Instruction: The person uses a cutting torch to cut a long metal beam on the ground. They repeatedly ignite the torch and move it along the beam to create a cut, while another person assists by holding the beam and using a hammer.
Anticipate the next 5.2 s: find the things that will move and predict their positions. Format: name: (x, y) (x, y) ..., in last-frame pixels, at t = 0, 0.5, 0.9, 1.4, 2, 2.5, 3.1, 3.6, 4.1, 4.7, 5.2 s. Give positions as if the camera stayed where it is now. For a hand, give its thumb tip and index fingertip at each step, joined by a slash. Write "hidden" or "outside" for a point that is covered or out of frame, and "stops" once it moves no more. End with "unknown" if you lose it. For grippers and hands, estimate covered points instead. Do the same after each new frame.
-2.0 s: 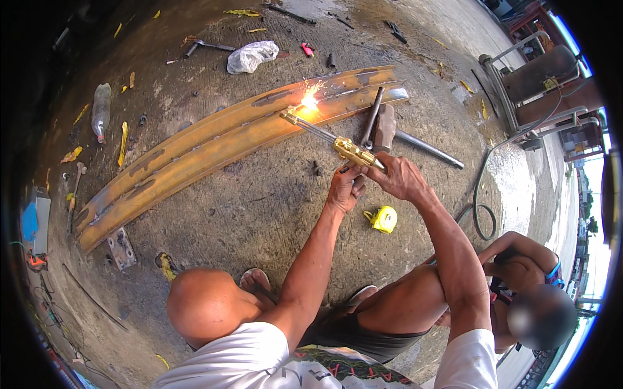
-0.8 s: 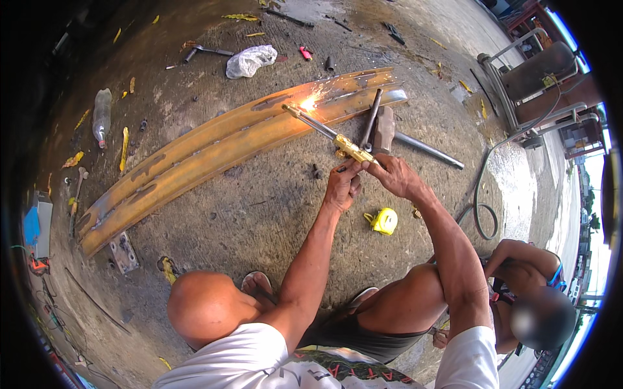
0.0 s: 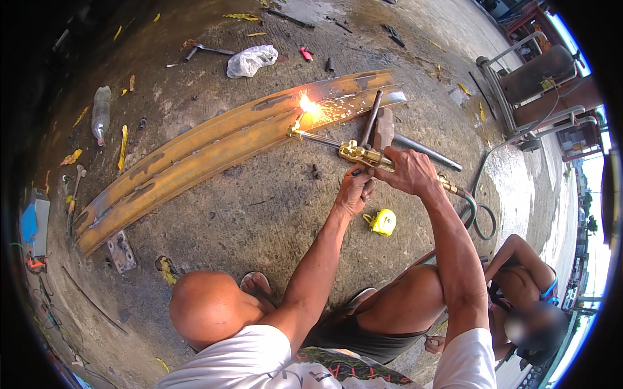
left hand: (372, 171)/(369, 170) (372, 170)/(368, 169) (371, 169)/(365, 171) (372, 170)/(368, 171) (372, 170)/(369, 169) (372, 167)/(369, 170) (372, 164)/(371, 168) (373, 165)/(370, 170) (375, 164)/(371, 171) (373, 165)/(368, 172) (357, 155)/(358, 156)
right hand: (374, 172)/(389, 158) (374, 173)/(387, 155) (373, 173)/(387, 155) (374, 172)/(389, 158) (375, 172)/(391, 161) (372, 170)/(389, 158) (370, 167)/(385, 159) (371, 168)/(385, 159) (373, 167)/(389, 162) (372, 167)/(389, 162) (368, 162)/(376, 162)

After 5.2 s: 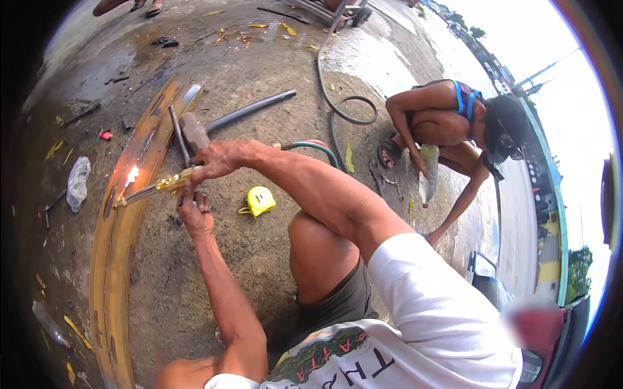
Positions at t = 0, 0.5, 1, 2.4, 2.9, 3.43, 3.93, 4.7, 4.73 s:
brass cutting torch: (177, 181) (159, 183) (180, 167) (173, 176) stops
left hand: (189, 180)/(193, 178) (171, 182)/(177, 173) (193, 170)/(204, 173) (186, 177)/(200, 177) stops
right hand: (195, 181)/(209, 169) (176, 183)/(196, 191) (196, 163)/(213, 178) (189, 174)/(211, 183) stops

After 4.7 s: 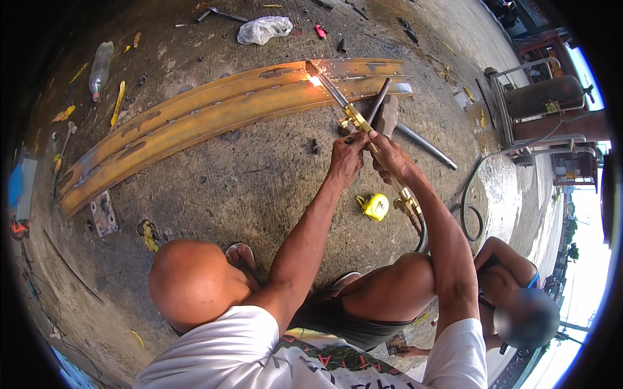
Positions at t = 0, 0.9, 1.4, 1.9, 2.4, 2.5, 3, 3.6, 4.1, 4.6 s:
left hand: (365, 131)/(370, 138) (367, 128)/(370, 136) (367, 128)/(371, 136) (364, 128)/(368, 136) (371, 142)/(373, 144) (369, 144)/(370, 145) (367, 142)/(367, 143) (368, 140)/(367, 143) (370, 136)/(369, 142) (374, 128)/(372, 138)
right hand: (372, 131)/(367, 152) (373, 128)/(368, 149) (372, 128)/(369, 150) (371, 128)/(368, 147) (369, 145)/(378, 146) (367, 147)/(378, 149) (365, 143)/(375, 150) (366, 142)/(375, 151) (372, 135)/(372, 149) (378, 127)/(375, 149)

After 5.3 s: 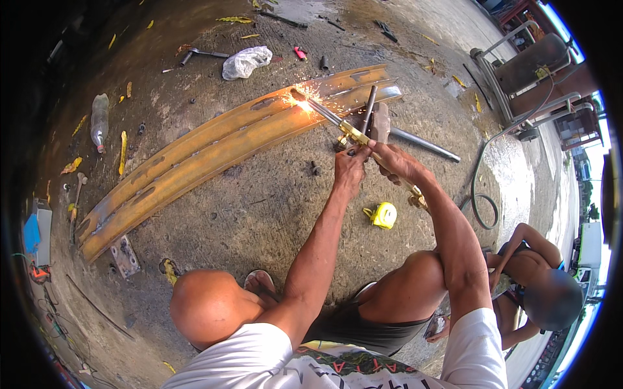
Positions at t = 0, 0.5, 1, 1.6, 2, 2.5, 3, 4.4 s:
right hand: (371, 141)/(377, 164) (365, 154)/(379, 159) stops

